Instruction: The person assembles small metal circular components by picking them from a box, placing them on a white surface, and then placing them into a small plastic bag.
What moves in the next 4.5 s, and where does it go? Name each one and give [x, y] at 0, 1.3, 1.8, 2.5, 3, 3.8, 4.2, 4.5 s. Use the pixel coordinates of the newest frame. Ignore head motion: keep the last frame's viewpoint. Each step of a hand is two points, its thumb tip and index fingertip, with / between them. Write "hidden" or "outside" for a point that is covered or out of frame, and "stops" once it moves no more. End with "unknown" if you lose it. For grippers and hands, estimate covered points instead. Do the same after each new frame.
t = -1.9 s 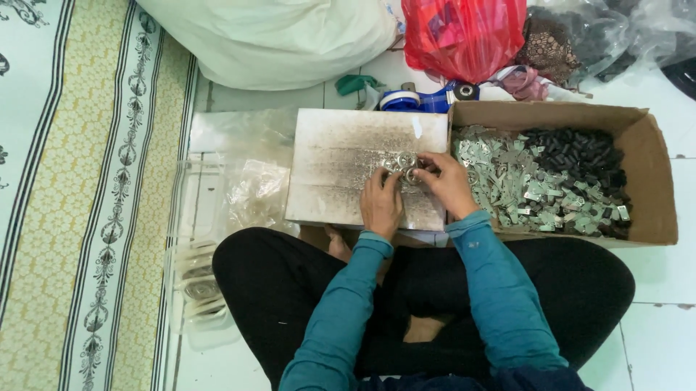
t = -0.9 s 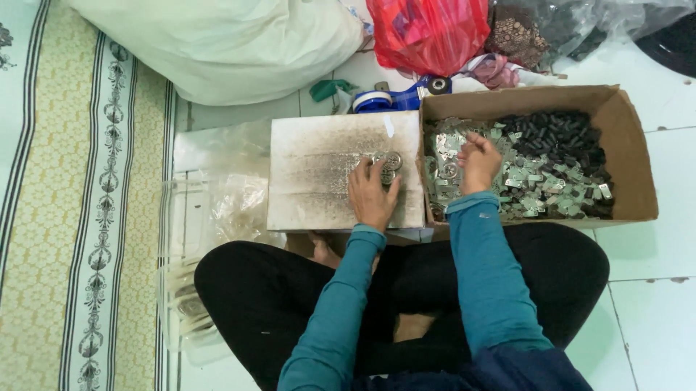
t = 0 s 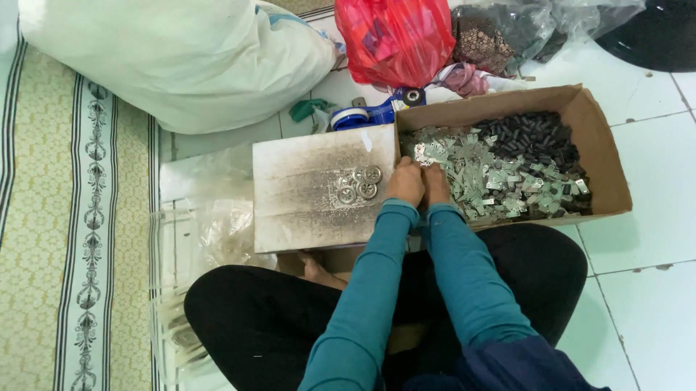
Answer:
left hand: [415, 175]/[416, 171] [360, 200]/[357, 184] [430, 192]/[433, 184] [414, 193]/[416, 162] [352, 203]/[342, 180] [249, 217]/[250, 206] [221, 236]/[224, 236] [220, 230]/[221, 228]
right hand: [420, 179]/[422, 174] [369, 185]/[369, 173] [442, 171]/[442, 163] [432, 167]/[432, 163] [369, 178]/[363, 169] [246, 213]/[239, 211] [255, 237]/[251, 228] [245, 230]/[229, 228]

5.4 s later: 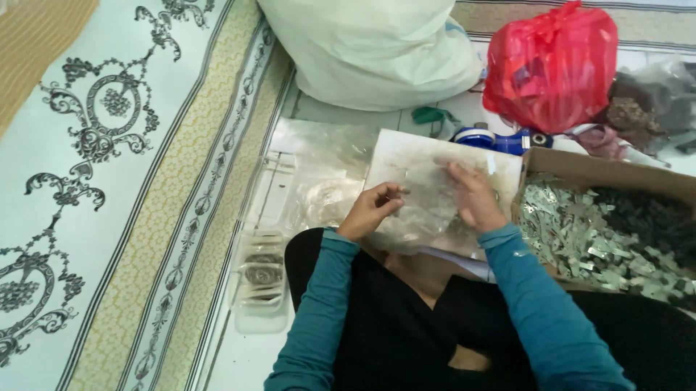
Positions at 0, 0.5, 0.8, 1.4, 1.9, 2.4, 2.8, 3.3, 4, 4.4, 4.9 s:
small clear plastic bag: [424, 206] [448, 207] [443, 232] [462, 223] [456, 220] [448, 212] [471, 204] [452, 210] [449, 212] [477, 207] [450, 232]
round metal disc: hidden hidden hidden hidden [474, 196] [488, 191] [464, 202] [448, 210] hidden hidden hidden
left hand: [403, 202]/[405, 188] [406, 184]/[413, 170] [479, 201]/[464, 179] [455, 206]/[468, 200] [446, 204]/[454, 191] [457, 199]/[461, 185] [455, 195]/[461, 177] [437, 195]/[448, 178] [467, 209]/[475, 194] [460, 202]/[466, 183] [437, 226]/[450, 189]
right hand: [448, 160]/[441, 166] [486, 199]/[488, 195] [464, 214]/[468, 207] [490, 200]/[488, 198] [473, 206]/[477, 191] [495, 192]/[499, 184] [504, 186]/[504, 179] [488, 212]/[495, 195] [512, 195]/[513, 185] [503, 196]/[498, 183] [493, 217]/[493, 202]

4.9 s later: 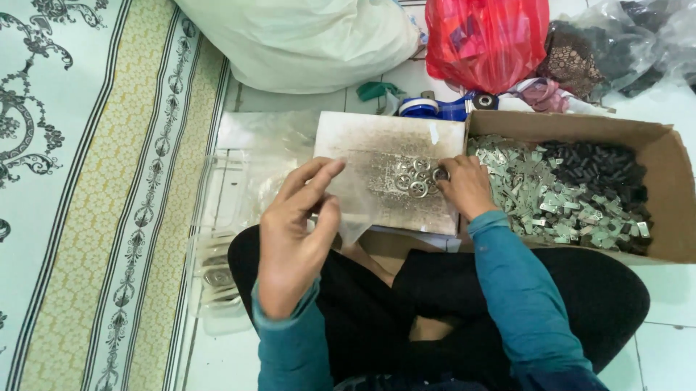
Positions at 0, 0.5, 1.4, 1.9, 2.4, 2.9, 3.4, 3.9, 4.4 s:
small clear plastic bag: [348, 206] [401, 181] [382, 177] [413, 174] [333, 156] [405, 172] [415, 164] [373, 131] [384, 144]
round metal disc: [440, 174] [438, 154] hidden hidden hidden hidden hidden hidden hidden
round metal disc: hidden hidden [436, 173] [411, 165] hidden hidden hidden hidden hidden
round metal disc: [419, 189] [419, 189] [419, 189] [419, 189] [421, 188] [428, 164] hidden hidden hidden
left hand: [335, 202]/[341, 163] [408, 168]/[412, 148] [373, 169]/[380, 142] [404, 158]/[409, 136] [310, 154]/[314, 116] [384, 160]/[391, 140] [401, 157]/[409, 135] [346, 129]/[354, 94] [366, 137]/[377, 107]
right hand: [441, 183]/[441, 168] [444, 153]/[445, 143] [440, 179]/[443, 172] [429, 156]/[430, 141] [411, 192]/[431, 186] [435, 168]/[441, 161] [435, 153]/[434, 143] [421, 188]/[416, 168] [419, 191]/[420, 170]

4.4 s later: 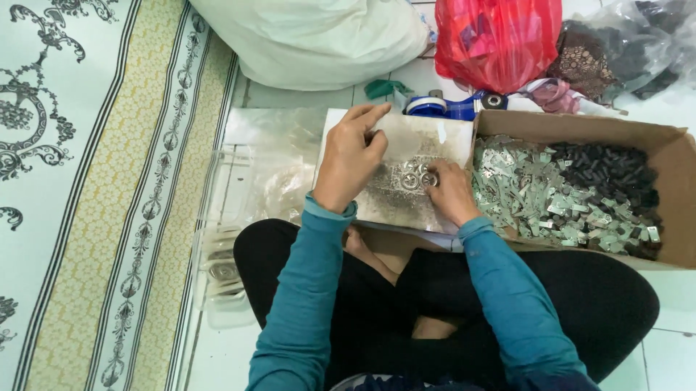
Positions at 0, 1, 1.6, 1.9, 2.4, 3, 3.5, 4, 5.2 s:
small clear plastic bag: [394, 141] [446, 148] [398, 141] [414, 170] [426, 164] [398, 128] [422, 148] [430, 151] [419, 145]
round metal disc: [430, 179] [443, 138] hidden hidden hidden hidden hidden hidden hidden
round metal disc: hidden hidden [430, 169] [438, 167] [423, 150] hidden hidden hidden hidden
round metal disc: hidden hidden hidden hidden hidden [416, 177] [455, 137] hidden hidden
left hand: [375, 134]/[387, 103] [419, 140]/[428, 109] [379, 138]/[386, 107] [396, 153]/[405, 129] [412, 153]/[420, 130] [382, 126]/[390, 91] [407, 138]/[415, 111] [409, 140]/[419, 113] [392, 132]/[400, 107]
right hand: [426, 189]/[428, 168] [482, 136]/[478, 132] [427, 180]/[434, 160] [431, 171]/[435, 161] [442, 149]/[438, 141] [414, 186]/[415, 169] [456, 146]/[465, 136] [453, 139]/[452, 129] [437, 129]/[434, 116]

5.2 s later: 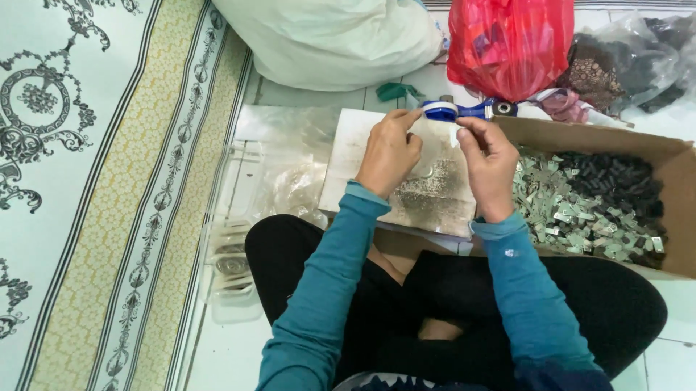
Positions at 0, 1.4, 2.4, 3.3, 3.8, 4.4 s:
small clear plastic bag: [437, 147] [425, 147] [409, 152] [431, 204] [427, 189] [419, 202]
round metal disc: [424, 171] [446, 139] hidden hidden hidden hidden
left hand: [411, 133]/[420, 108] [409, 127]/[417, 103] [366, 133]/[371, 115] [432, 179]/[439, 161] [399, 161]/[411, 142] [412, 175]/[422, 161]
right hand: [456, 132]/[454, 119] [445, 140]/[458, 125] [414, 157]/[424, 149] [446, 200]/[430, 190] [442, 203]/[434, 198] [439, 213]/[421, 186]

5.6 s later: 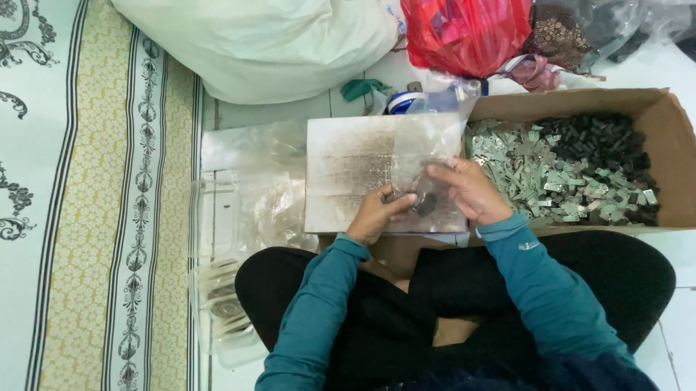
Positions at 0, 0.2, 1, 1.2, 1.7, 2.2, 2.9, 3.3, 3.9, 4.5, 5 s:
small clear plastic bag: [432, 161] [437, 151] [405, 222] [407, 219] [409, 212] [403, 208] [405, 196] [403, 189] [401, 182] [401, 181] [402, 175]
left hand: [418, 198]/[414, 188] [405, 182]/[412, 186] [376, 193]/[388, 193] [389, 199]/[397, 195] [397, 206]/[401, 182] [409, 200]/[419, 178] [385, 200]/[399, 178] [396, 210]/[384, 184] [416, 229]/[410, 191] [398, 220]/[405, 198] [401, 212]/[404, 201]
right hand: [428, 162]/[426, 155] [431, 161]/[430, 155] [430, 219]/[407, 210] [425, 226]/[405, 209] [426, 220]/[410, 194] [422, 241]/[402, 214] [422, 211]/[416, 206] [419, 197]/[432, 166] [413, 198]/[409, 184] [419, 196]/[419, 183] [414, 211]/[407, 196]

